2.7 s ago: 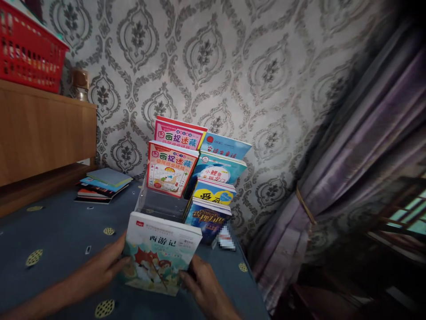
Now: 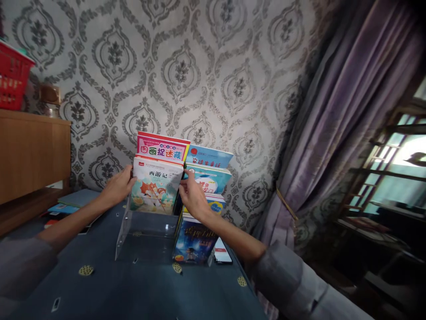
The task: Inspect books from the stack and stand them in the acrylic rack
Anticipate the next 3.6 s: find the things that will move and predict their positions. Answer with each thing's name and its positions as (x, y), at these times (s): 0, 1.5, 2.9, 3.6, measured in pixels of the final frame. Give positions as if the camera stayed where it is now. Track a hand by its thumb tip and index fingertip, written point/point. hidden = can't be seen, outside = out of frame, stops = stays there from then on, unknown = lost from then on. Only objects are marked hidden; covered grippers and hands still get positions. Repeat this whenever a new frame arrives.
gray-blue notebook: (80, 197) (80, 197) (80, 197) (93, 201)
left hand: (137, 178)/(136, 175) (144, 155)/(146, 159) (147, 159)/(146, 158) (109, 195)/(99, 200)

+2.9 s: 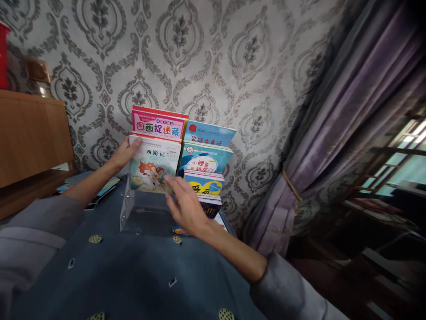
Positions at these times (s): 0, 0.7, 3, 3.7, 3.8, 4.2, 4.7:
gray-blue notebook: (81, 179) (94, 180) hidden (57, 292) (57, 293) (82, 302) (145, 294)
left hand: (141, 137)/(142, 137) (110, 175)/(102, 180) unknown
right hand: (167, 195)/(159, 177) (140, 284)/(130, 266) (133, 284)/(124, 281) (133, 286)/(124, 282) (133, 286)/(124, 282) (139, 284)/(130, 275) (144, 279)/(135, 262)

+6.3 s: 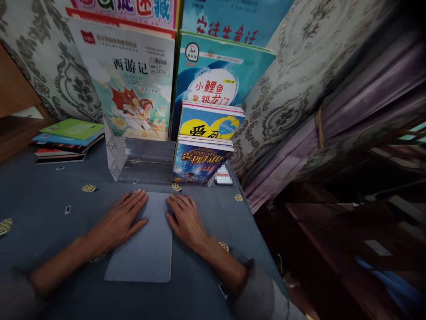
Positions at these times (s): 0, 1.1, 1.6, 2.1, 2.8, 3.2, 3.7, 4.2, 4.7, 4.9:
gray-blue notebook: (144, 234) (144, 229) (144, 231) (141, 231) (142, 232) (143, 231) (142, 231) (142, 231) (140, 274) (140, 285)
left hand: (146, 221)/(150, 197) (163, 215)/(171, 198) (162, 218)/(173, 210) (159, 280)/(174, 262) (149, 246)/(165, 234) (127, 205)/(142, 199) (130, 207)/(143, 200) (133, 211)/(145, 201) (132, 251)/(146, 231) (128, 279)/(143, 249)
right hand: (167, 214)/(163, 202) (167, 219)/(166, 189) (170, 209)/(164, 191) (167, 213)/(161, 195) (166, 214)/(157, 200) (145, 229)/(135, 217) (120, 296)/(110, 274) (146, 282)/(148, 235) (162, 298)/(145, 289) (166, 299)/(147, 302)

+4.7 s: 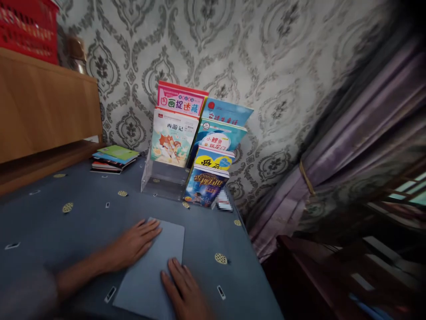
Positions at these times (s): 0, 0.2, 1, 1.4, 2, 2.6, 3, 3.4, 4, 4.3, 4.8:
gray-blue notebook: (154, 265) (154, 272) (160, 267) (171, 227) (160, 235) (154, 239) stops
left hand: (150, 244)/(163, 231) (147, 262)/(160, 242) (124, 311)/(146, 262) (150, 218)/(154, 223) unknown
right hand: (167, 296)/(159, 274) (171, 298)/(159, 285) (179, 294)/(170, 276) (186, 238)/(180, 237) (173, 221)/(171, 218) (171, 231)/(172, 222) (178, 225)/(174, 220) (177, 224)/(172, 224) (174, 230)/(170, 227) (175, 232)/(171, 228) (168, 223)/(166, 210)

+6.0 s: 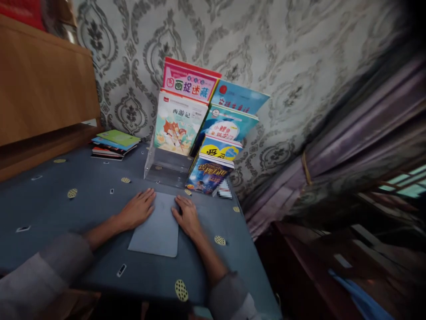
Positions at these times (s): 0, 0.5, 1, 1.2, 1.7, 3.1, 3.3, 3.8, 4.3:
left hand: (153, 206)/(157, 196) (166, 216)/(173, 206) (166, 259)/(182, 255) (164, 255)/(180, 258) (162, 250)/(175, 257) (121, 252)/(144, 247) (122, 249)/(144, 244) (150, 207)/(155, 201) (156, 200)/(159, 196)
right hand: (173, 208)/(172, 199) (180, 206)/(176, 195) (175, 208)/(175, 196) (175, 212)/(173, 200) (173, 247)/(171, 228) (162, 230)/(165, 212) (170, 214)/(175, 199) (172, 214)/(176, 199) (173, 215)/(177, 196)

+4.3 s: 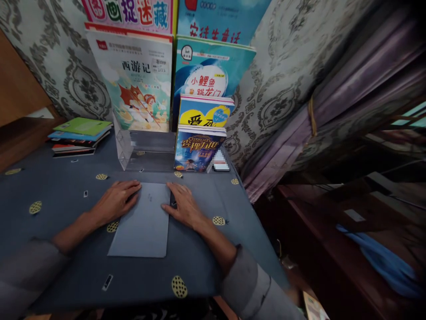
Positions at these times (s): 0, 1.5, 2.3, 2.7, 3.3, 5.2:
gray-blue notebook: (143, 218) (132, 201) (131, 204) (131, 204) (130, 205) (144, 216)
left hand: (138, 195)/(144, 188) (120, 228)/(150, 216) (119, 199)/(124, 188) (115, 200)/(121, 188) (113, 201)/(121, 190) (125, 199)/(138, 188)
right hand: (161, 206)/(164, 183) (159, 218)/(162, 211) (160, 216)/(158, 209) (141, 213)/(142, 190) (153, 225)/(150, 221) (156, 263)/(158, 202)

